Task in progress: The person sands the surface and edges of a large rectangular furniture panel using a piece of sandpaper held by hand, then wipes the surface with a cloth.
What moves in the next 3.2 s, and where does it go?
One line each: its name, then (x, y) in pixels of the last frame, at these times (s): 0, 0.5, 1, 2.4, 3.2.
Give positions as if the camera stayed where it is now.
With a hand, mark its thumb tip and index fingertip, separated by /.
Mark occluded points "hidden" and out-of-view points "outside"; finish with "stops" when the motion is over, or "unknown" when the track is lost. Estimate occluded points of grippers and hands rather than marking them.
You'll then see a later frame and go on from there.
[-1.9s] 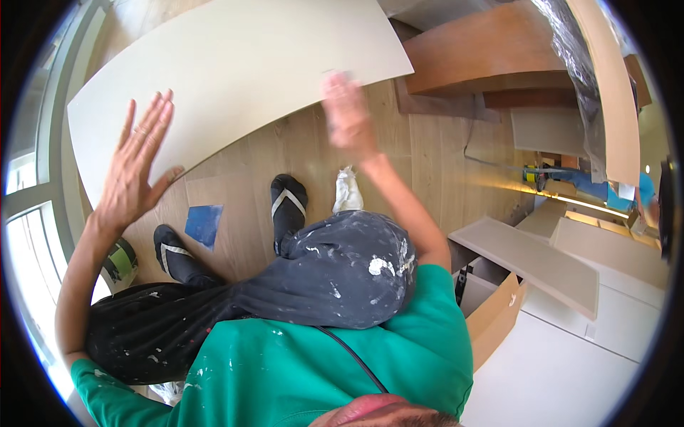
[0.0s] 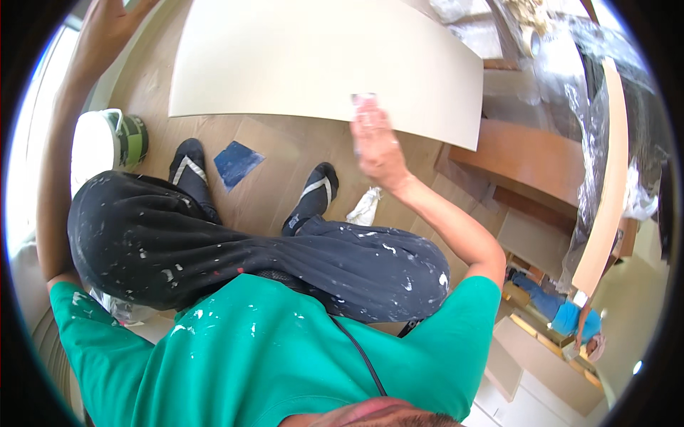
small folded grey sandpaper: (364, 105) (211, 87) (377, 99) (391, 176) hidden
right hand: (366, 140)/(355, 109) (234, 124)/(204, 95) (382, 131)/(375, 98) (381, 184)/(398, 169) (354, 149)/(383, 116)

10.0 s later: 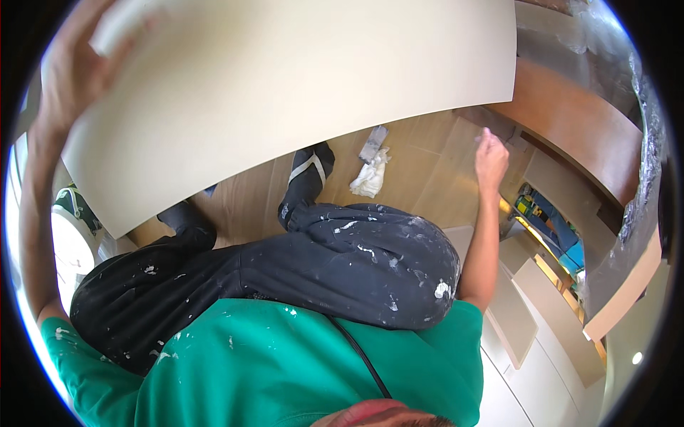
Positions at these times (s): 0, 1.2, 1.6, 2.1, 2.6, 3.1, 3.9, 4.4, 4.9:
small folded grey sandpaper: (373, 142) (373, 142) (373, 142) (375, 132) (412, 141) (481, 133) (510, 117) (510, 102) (485, 104)
right hand: (485, 127)/(482, 135) (438, 117)/(439, 115) (422, 114)/(423, 111) (357, 140)/(376, 118) (417, 126)/(419, 121) (484, 116)/(480, 108) (497, 102)/(500, 93) (493, 94)/(500, 79) (454, 95)/(459, 76)

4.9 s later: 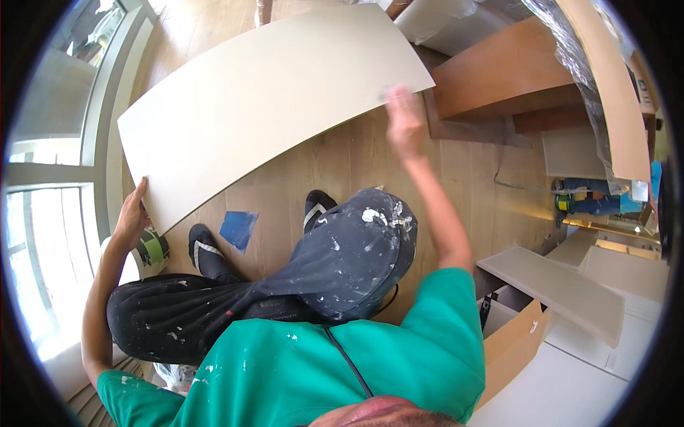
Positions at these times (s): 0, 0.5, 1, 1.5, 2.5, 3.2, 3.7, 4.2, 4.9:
small folded grey sandpaper: (392, 96) (404, 95) (441, 84) (441, 73) (173, 187) (173, 198) (411, 70) (385, 153) (385, 153)
left hand: (143, 176)/(159, 187) (141, 177)/(156, 188) (138, 177)/(155, 190) (131, 173)/(145, 181) (137, 157)/(153, 166) (135, 164)/(151, 169) (131, 170)/(147, 180) (137, 176)/(154, 191) (129, 185)/(125, 178)
right hand: (392, 111)/(385, 95) (401, 111)/(398, 94) (428, 100)/(442, 81) (424, 91)/(433, 70) (180, 212)/(151, 212) (191, 206)/(159, 208) (418, 96)/(414, 75) (397, 133)/(421, 118) (273, 162)/(254, 155)

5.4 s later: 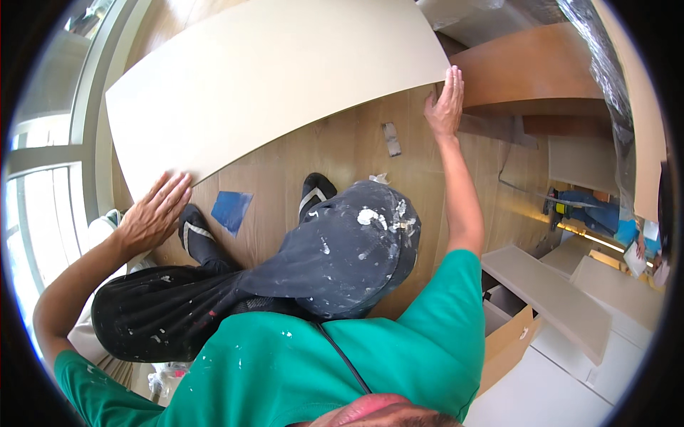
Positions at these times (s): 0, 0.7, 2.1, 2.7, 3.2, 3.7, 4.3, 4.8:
small folded grey sandpaper: (391, 139) (391, 139) (391, 139) (387, 145) (450, 117) (460, 78) (402, 85) (288, 124)
left hand: (181, 224)/(190, 186) (309, 140)/(332, 110) (316, 151)/(348, 105) (256, 175)/(281, 131) (199, 183)/(206, 136) (196, 181)/(207, 134) (166, 148)/(169, 106) (150, 134)/(150, 97)
right hand: (434, 93)/(452, 68) (435, 89)/(456, 70) (405, 107)/(417, 86) (384, 152)/(396, 146) (448, 122)/(449, 117) (459, 96)/(464, 73) (429, 100)/(421, 77) (324, 138)/(303, 121)

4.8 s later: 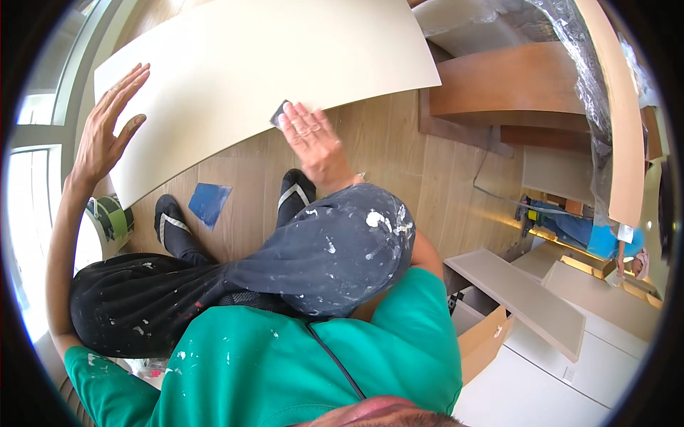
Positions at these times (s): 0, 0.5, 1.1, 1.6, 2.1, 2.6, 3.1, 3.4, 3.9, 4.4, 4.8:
small folded grey sandpaper: (284, 115) (331, 104) (280, 127) (369, 94) (328, 113) (305, 115) (320, 97) (270, 128) (299, 121) (278, 131) (233, 144)
left hand: (141, 113)/(146, 73) (132, 105)/(136, 66) (130, 101)/(134, 62) (126, 103)/(130, 64) (129, 105)/(133, 66) (137, 105)/(146, 67) (88, 102)/(85, 62) (78, 112)/(74, 74) (73, 113)/(62, 75) (96, 89)/(86, 53) (73, 111)/(58, 77)
right hand: (315, 133)/(296, 114) (350, 124)/(335, 105) (314, 138)/(295, 122) (367, 116)/(359, 96) (342, 131)/(332, 109) (323, 132)/(309, 115) (347, 114)/(325, 95) (297, 135)/(274, 124) (339, 127)/(312, 119) (319, 138)/(291, 128) (289, 143)/(254, 136)

